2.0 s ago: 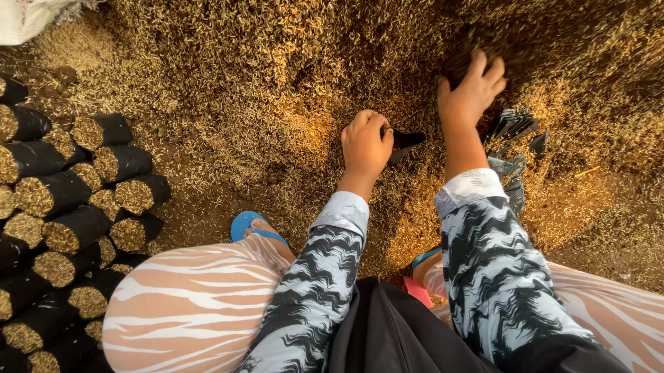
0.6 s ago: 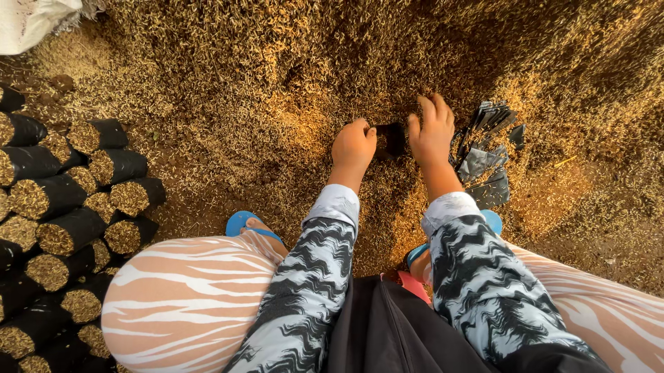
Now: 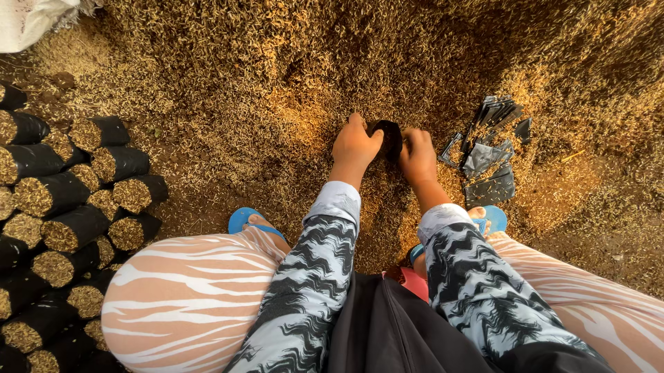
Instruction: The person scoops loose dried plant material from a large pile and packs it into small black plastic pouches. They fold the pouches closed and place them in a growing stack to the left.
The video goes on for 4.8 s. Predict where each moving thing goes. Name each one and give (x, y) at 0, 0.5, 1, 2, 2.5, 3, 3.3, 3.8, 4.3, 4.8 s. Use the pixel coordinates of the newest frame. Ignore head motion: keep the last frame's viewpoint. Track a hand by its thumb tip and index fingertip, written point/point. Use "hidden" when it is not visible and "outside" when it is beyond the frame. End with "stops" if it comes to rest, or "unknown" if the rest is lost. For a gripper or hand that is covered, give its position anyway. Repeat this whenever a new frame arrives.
small black plastic pouch: (387, 139) (388, 136) (388, 133) (375, 128) (393, 143) (390, 130) (394, 140) (395, 140) (395, 139) (396, 132)
left hand: (378, 132)/(361, 128) (374, 141)/(366, 140) (376, 140)/(371, 144) (376, 136)/(367, 136) (377, 128)/(373, 121) (376, 125)/(374, 126) (377, 127)/(374, 125) (379, 129)/(376, 124) (380, 126)/(371, 120) (379, 127)/(374, 127)
right hand: (403, 142)/(405, 133) (407, 114)/(402, 111) (399, 136)/(406, 134) (360, 64)/(351, 54) (387, 129)/(382, 121) (389, 154)/(382, 141) (374, 103)/(364, 97) (334, 102)/(323, 95) (390, 117)/(385, 107) (398, 163)/(388, 135)

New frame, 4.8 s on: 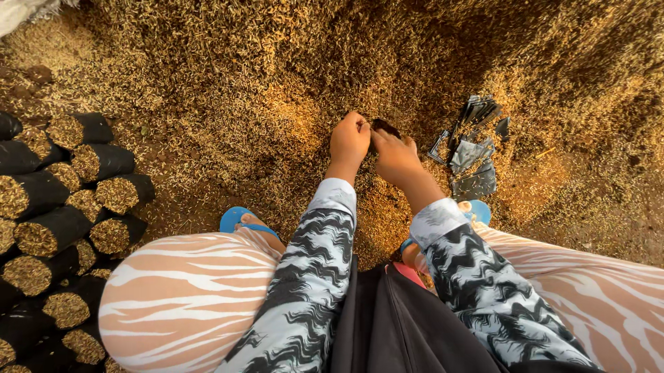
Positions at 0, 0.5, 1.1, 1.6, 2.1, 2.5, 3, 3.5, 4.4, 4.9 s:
small black plastic pouch: (384, 130) (384, 137) (382, 133) (375, 132) (382, 128) (374, 128) (363, 131) (380, 138) (382, 131) (376, 129)
left hand: (367, 124)/(362, 124) (371, 130)/(360, 129) (377, 142)/(366, 144) (372, 143)/(365, 145) (368, 141)/(365, 146) (364, 149)/(359, 145) (375, 149)/(359, 149) (372, 134)/(360, 124) (368, 128)/(364, 129) (365, 135)/(357, 140)
right hand: (386, 159)/(376, 132) (383, 101)/(372, 89) (376, 100)/(379, 87) (396, 133)/(386, 130) (386, 152)/(377, 131) (373, 96)/(380, 85) (366, 114)/(374, 87) (388, 122)/(384, 113) (381, 154)/(379, 134) (378, 135)/(395, 123)

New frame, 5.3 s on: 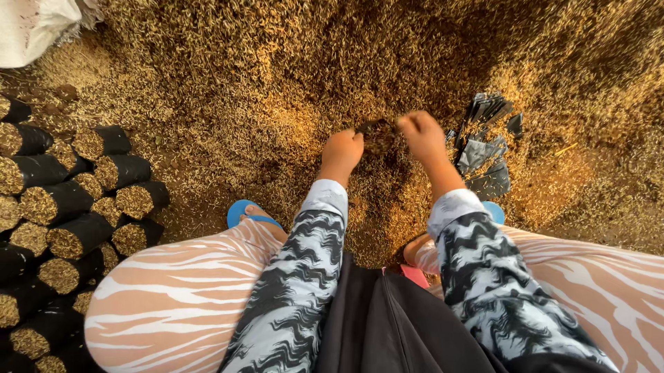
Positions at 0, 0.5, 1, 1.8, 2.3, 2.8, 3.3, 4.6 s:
small black plastic pouch: (378, 137) (364, 128) (375, 141) (369, 140) (362, 142) (368, 144) stops
left hand: (358, 135)/(356, 139) (347, 127)/(348, 139) (360, 139)/(356, 146) (349, 139)/(346, 135) (353, 141)/(351, 142) (354, 137)/(351, 138) (359, 139)/(356, 139) (363, 134)/(359, 131)
right hand: (396, 127)/(403, 120) (375, 167)/(382, 145) (405, 118)/(401, 116) (395, 132)/(393, 118) (364, 147)/(367, 131) (402, 124)/(398, 107) (377, 179)/(370, 144) (374, 134)/(381, 130)

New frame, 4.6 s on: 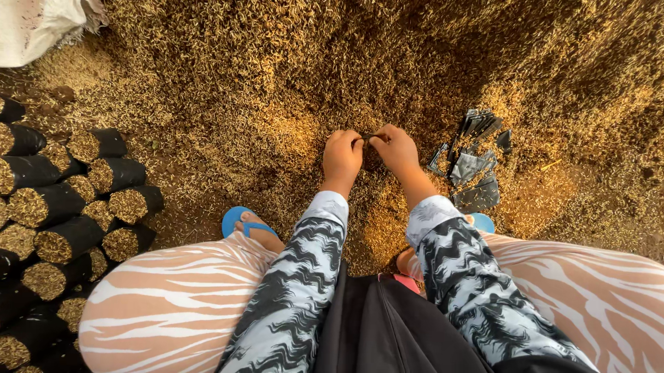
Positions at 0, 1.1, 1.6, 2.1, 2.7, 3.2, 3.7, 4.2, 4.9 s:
left hand: (361, 140)/(357, 136) (356, 154)/(348, 156) (349, 151)/(345, 155) (357, 149)/(348, 155) (357, 142)/(350, 145) (358, 140)/(351, 144) (354, 148)/(342, 158) (350, 152)/(346, 157) (359, 147)/(348, 157)
right hand: (371, 140)/(378, 136) (364, 131)/(363, 122) (377, 172)/(363, 147) (375, 168)/(365, 151) (379, 146)/(387, 147) (422, 125)/(428, 105) (375, 152)/(369, 143) (371, 173)/(363, 151) (379, 138)/(381, 133)

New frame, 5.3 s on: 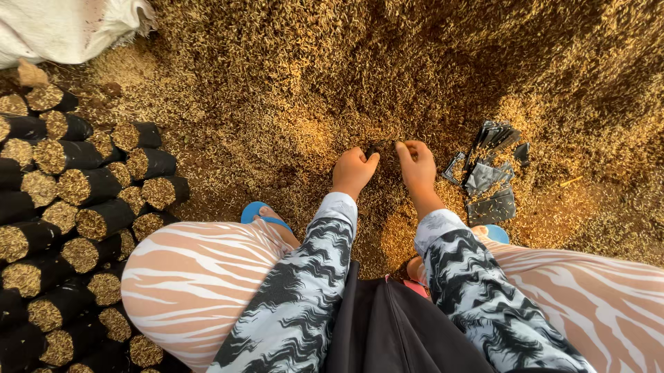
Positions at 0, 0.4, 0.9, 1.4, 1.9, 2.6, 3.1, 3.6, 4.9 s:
small black plastic pouch: (386, 155) (376, 140) (144, 95) (107, 212) (103, 157) (91, 149) stops
small black plastic pouch: (487, 177) (487, 177) (487, 177) (487, 177) (487, 177) (487, 177) (487, 177) (498, 167) (389, 167)
left hand: (374, 158)/(361, 169) (361, 135)/(354, 143) (124, 123)/(107, 109) (109, 225)/(117, 226) (108, 166)/(117, 167) (136, 151)/(152, 150) (328, 44)/(311, 56) (445, 122)/(438, 122) (376, 166)/(375, 153)
right hand: (399, 145)/(404, 146) (393, 122)/(397, 141) (233, 87)/(228, 94) (198, 150)/(200, 154) (210, 154)/(212, 155) (234, 148)/(233, 146) (382, 119)/(376, 113) (478, 162)/(493, 165) (398, 156)/(400, 144)

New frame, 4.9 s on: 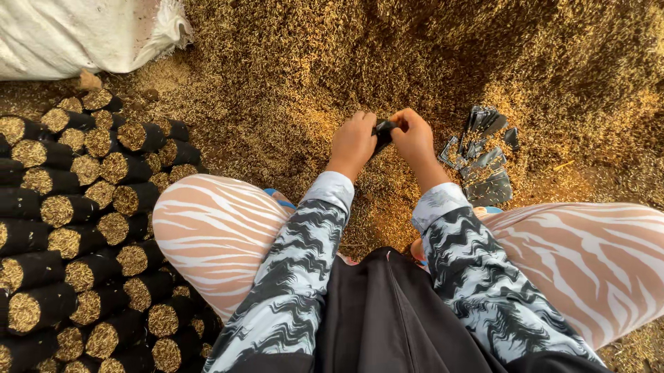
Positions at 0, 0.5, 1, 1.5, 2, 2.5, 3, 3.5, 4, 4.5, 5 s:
small black plastic pouch: (383, 134) (393, 129) (372, 129) (380, 125) (375, 121) (378, 120) (372, 112) (375, 113) (373, 113) (370, 114) (383, 112)
left hand: (372, 136)/(371, 123) (376, 121)/(364, 128) (351, 128)/(350, 130) (355, 128)/(353, 128) (352, 124)/(352, 125) (352, 121)/(351, 121) (348, 120)/(346, 120) (350, 122)/(349, 121) (350, 126)/(350, 125) (360, 119)/(356, 115) (367, 119)/(371, 116)
right hand: (394, 129)/(396, 118) (401, 137)/(401, 126) (391, 137)/(390, 134) (394, 124)/(396, 119) (391, 128)/(396, 124) (394, 117)/(399, 119) (388, 125)/(391, 125) (397, 114)/(404, 114) (394, 101)/(399, 105) (372, 112)/(370, 116) (402, 96)/(393, 102)

